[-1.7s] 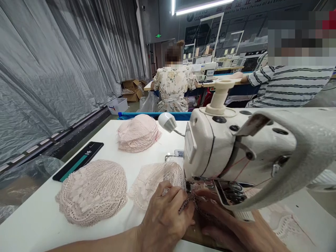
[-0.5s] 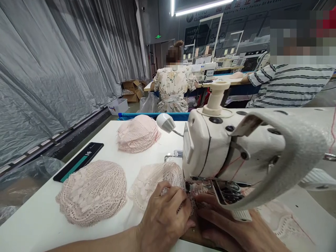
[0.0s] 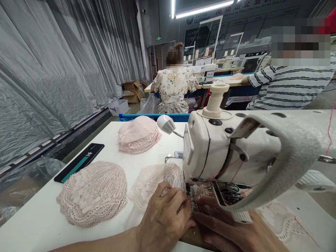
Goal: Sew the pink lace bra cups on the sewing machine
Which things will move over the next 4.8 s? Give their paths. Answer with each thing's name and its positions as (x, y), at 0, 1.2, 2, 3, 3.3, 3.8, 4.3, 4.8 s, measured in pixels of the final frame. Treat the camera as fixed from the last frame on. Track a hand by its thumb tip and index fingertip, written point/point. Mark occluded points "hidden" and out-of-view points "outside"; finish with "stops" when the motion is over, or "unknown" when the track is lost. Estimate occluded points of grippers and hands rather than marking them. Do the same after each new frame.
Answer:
right hand: (204, 228)/(194, 216) (210, 223)/(198, 207) (207, 216)/(195, 198) (206, 213)/(195, 206) (205, 214)/(194, 198) (205, 215)/(194, 197) (205, 216)/(195, 201) (206, 215)/(195, 205)

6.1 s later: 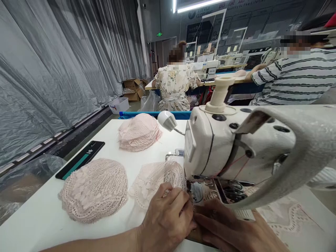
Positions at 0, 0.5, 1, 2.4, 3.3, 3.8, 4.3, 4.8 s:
pink lace bra cup: (159, 182) (158, 182) (157, 181) (164, 226) hidden hidden hidden outside
left hand: (196, 210)/(192, 207) (190, 204)/(192, 207) (188, 201)/(189, 206) (165, 200)/(168, 203) unknown

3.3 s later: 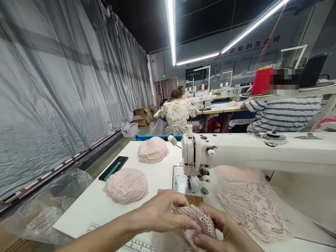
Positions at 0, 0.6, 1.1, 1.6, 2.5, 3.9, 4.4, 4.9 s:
pink lace bra cup: (190, 225) outside outside (209, 233) (200, 200) (200, 193) (199, 193) (199, 190)
left hand: (198, 229)/(189, 224) outside outside (187, 210)/(189, 219) (184, 188)/(185, 192) (189, 194)/(193, 200) (190, 195)/(191, 202) (193, 196)/(193, 199)
right hand: (193, 234)/(195, 234) (219, 244)/outside outside (220, 244)/(217, 243) unknown

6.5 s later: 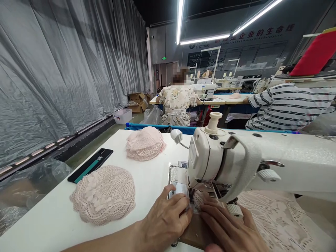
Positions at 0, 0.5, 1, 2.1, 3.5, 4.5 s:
pink lace bra cup: (202, 199) (200, 217) outside (194, 231) (194, 204) (191, 205)
left hand: (188, 211)/(190, 212) outside outside/(176, 239) (186, 213)/(192, 214) (192, 220)/(192, 222) (191, 224)/(188, 234)
right hand: (200, 245)/(200, 213) outside/(205, 234) outside/(219, 238) (208, 241)/(200, 216) (215, 229)/(200, 221) (217, 234)/(201, 232)

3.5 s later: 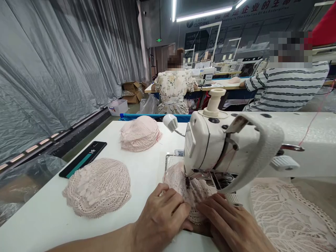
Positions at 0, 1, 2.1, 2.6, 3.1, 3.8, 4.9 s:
pink lace bra cup: (190, 193) (187, 193) (181, 178) (180, 179) (184, 180) (178, 163) outside
left hand: (188, 208)/(187, 210) (186, 212)/(184, 221) (186, 206)/(188, 196) (184, 202)/(186, 195) (176, 203)/(180, 199) (172, 175)/(176, 181) (183, 218)/(193, 208)
right hand: (211, 216)/(195, 208) (212, 219)/(197, 217) (197, 223)/(192, 192) (200, 226)/(193, 196) unknown

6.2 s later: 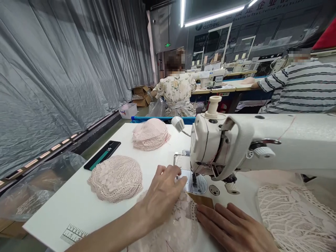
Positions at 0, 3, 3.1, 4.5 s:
pink lace bra cup: (171, 228) (168, 166) (167, 173) outside
left hand: (172, 186)/(182, 189) (143, 171)/(146, 176) (142, 185)/(147, 194) unknown

